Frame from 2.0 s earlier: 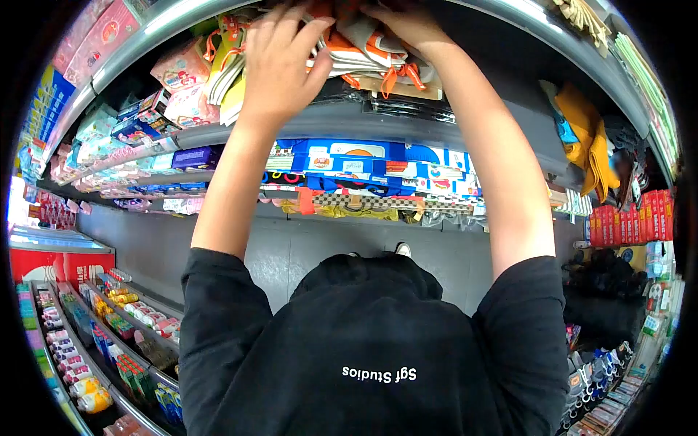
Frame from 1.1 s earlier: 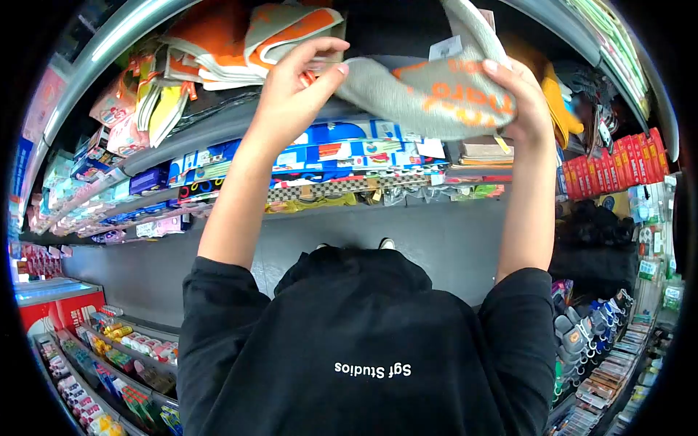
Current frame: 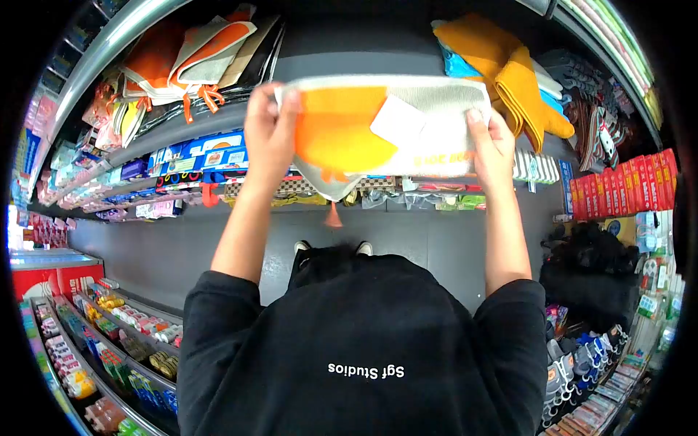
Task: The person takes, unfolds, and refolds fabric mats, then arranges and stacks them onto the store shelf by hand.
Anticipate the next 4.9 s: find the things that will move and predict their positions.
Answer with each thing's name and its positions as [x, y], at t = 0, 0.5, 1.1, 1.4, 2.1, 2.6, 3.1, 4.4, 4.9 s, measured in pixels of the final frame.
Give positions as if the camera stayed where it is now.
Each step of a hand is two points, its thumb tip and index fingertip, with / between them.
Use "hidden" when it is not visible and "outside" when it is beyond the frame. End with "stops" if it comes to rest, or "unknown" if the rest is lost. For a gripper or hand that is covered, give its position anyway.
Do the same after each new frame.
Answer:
grey and orange fabric mat: [380, 129] [367, 80] [363, 70] [362, 59] [366, 58] stops
left hand: [294, 95]/[289, 91] [335, 52]/[325, 33] [360, 64]/[340, 41] [357, 49]/[341, 30] [323, 49]/[306, 43] [306, 47]/[306, 43] [310, 42]/[304, 40] [306, 48]/[307, 41] [309, 46]/[311, 40]
right hand: [473, 111]/[461, 105] [398, 61]/[408, 38] [367, 67]/[380, 42] [367, 50]/[384, 29] [416, 56]/[422, 47] [419, 52]/[425, 46] [421, 52]/[423, 50] [431, 63]/[437, 57] [430, 60]/[433, 58]

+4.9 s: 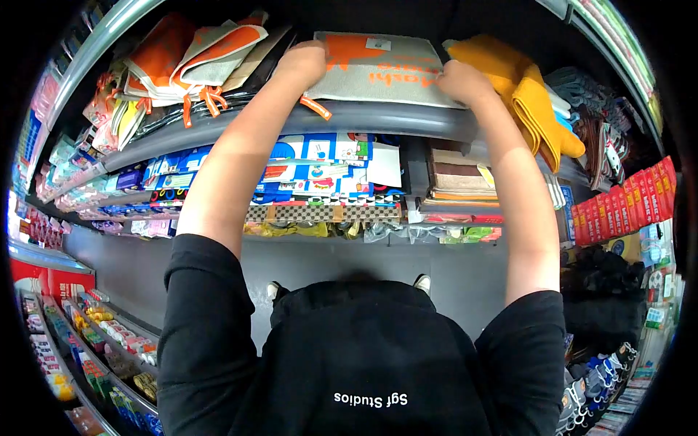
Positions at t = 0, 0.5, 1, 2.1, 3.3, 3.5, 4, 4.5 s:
grey and orange fabric mat: [380, 68] [382, 67] [379, 65] [378, 63] [365, 71] stops
grey and orange fabric mat: [216, 54] [216, 54] [216, 54] [216, 54] [271, 58] [328, 62] [359, 68] [434, 125]
left hand: [320, 58]/[323, 54] [317, 56]/[320, 52] [335, 97]/[319, 98] [332, 92]/[318, 96] [245, 16]/[245, 7] [321, 34]/[320, 27] [389, 135]/[397, 107] [337, 89]/[338, 89]
right hand: [445, 78]/[447, 76] [442, 76]/[450, 76] [420, 91]/[423, 86] [426, 100]/[431, 97] [357, 69]/[351, 88] [345, 61]/[302, 107] [402, 55]/[376, 62] [447, 87]/[418, 68]

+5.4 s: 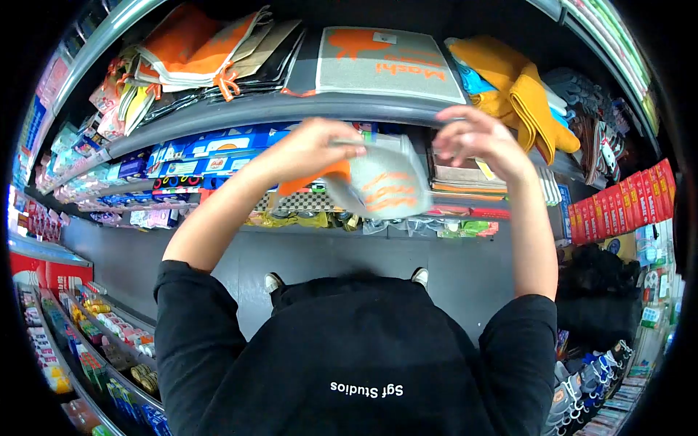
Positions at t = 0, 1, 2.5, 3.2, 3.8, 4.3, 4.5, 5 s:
grey and orange fabric mat: [373, 177] [404, 117] [391, 79] [387, 65] stops
left hand: [361, 154]/[360, 146] [310, 81]/[300, 94] [331, 35]/[317, 29] [327, 33]/[323, 29] [327, 29]/[328, 26] [344, 93]/[338, 78] [330, 93]/[333, 73] [303, 93]/[316, 74]
right hand: [464, 138]/[441, 119] [497, 76]/[490, 72] [449, 56]/[452, 53] [443, 49]/[444, 45] [448, 53]/[448, 49] [444, 79]/[447, 77] [453, 85]/[458, 83] [457, 95]/[461, 90]

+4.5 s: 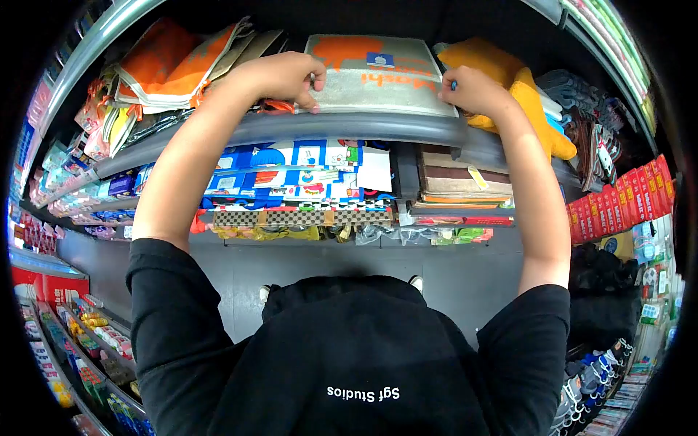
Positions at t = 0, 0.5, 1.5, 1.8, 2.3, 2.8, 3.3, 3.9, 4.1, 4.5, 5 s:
left hand: [310, 111]/[313, 88] [283, 111]/[296, 89] [316, 71]/[307, 66] [314, 69]/[309, 61] [309, 50]/[316, 42] [307, 63]/[306, 49] [304, 105]/[309, 90] [318, 89]/[311, 91] [382, 82]/[382, 63] [388, 98]/[390, 73] [367, 93]/[370, 70]
right hand: [443, 95]/[447, 93] [447, 106]/[451, 100] [429, 74]/[433, 66] [426, 66]/[426, 64] [431, 58]/[425, 55] [434, 71]/[432, 63] [427, 108]/[425, 99] [423, 90]/[422, 95] [404, 53]/[399, 48] [386, 44]/[381, 37] [394, 44]/[402, 37]

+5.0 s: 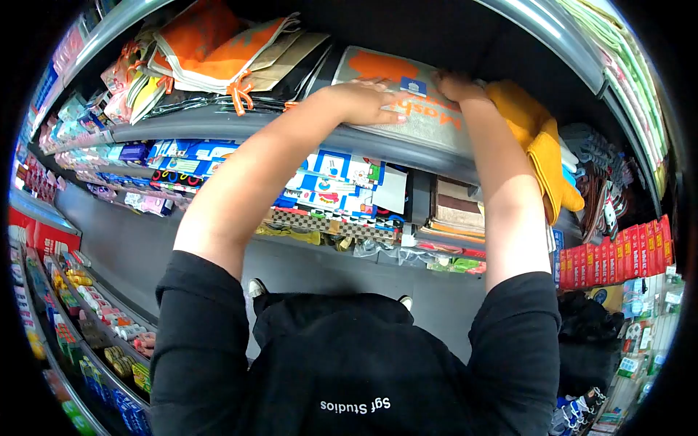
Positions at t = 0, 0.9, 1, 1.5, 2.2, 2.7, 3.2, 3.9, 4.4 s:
grey and orange fabric mat: [406, 100] [376, 91] [376, 91] [376, 91] [376, 91] [376, 91] [376, 91] hidden hidden
grey and orange fabric mat: [236, 52] [236, 52] [238, 49] [239, 52] [289, 66] [337, 62] [398, 100] [389, 108] [404, 96]
left hand: [403, 118]/[408, 95] [229, 77]/[230, 66] [231, 83]/[231, 71] [218, 61]/[217, 63] [357, 122]/[352, 117] [365, 141]/[374, 138] [313, 84]/[328, 80] [344, 71]/[335, 62] [348, 32]/[339, 26]
right hand: [433, 71]/[441, 65] [352, 94]/[346, 82] [340, 99]/[335, 87] [345, 98]/[340, 88] [361, 53]/[381, 15] [382, 48]/[385, 40] [469, 95]/[465, 98] [419, 81]/[427, 84] [467, 65]/[467, 68]

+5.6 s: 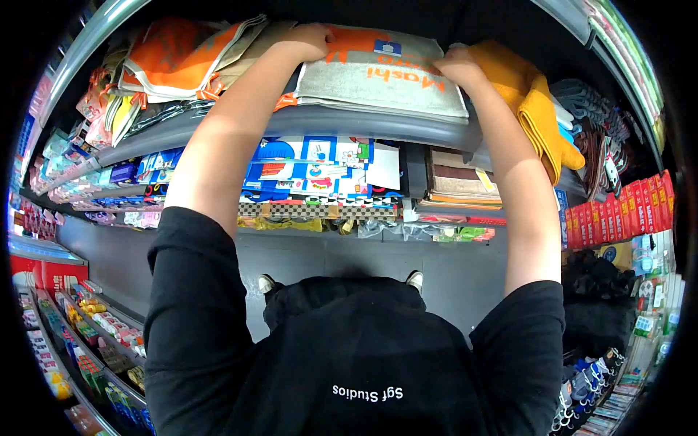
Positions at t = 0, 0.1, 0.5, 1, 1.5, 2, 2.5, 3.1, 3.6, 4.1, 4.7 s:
grey and orange fabric mat: [382, 73] [382, 73] [381, 69] [380, 70] [373, 71] [376, 72] [376, 72] [378, 67] [382, 61] [381, 68] [360, 61]
left hand: [326, 47]/[332, 41] [330, 48]/[332, 42] [317, 43]/[321, 36] [371, 70]/[357, 50] [331, 99]/[332, 86] [319, 100]/[324, 87] [318, 103]/[318, 95] [318, 96]/[323, 86] [319, 86]/[320, 78] [321, 98]/[319, 97] [144, 76]/[133, 66]
right hand: [431, 64]/[440, 65] [429, 59]/[441, 61] [447, 61]/[446, 54] [397, 66]/[405, 45] [405, 92]/[405, 78] [395, 100]/[395, 94] [401, 102]/[404, 96] [424, 107]/[420, 89] [445, 99]/[443, 93] [442, 102]/[442, 102] [429, 123]/[431, 115]

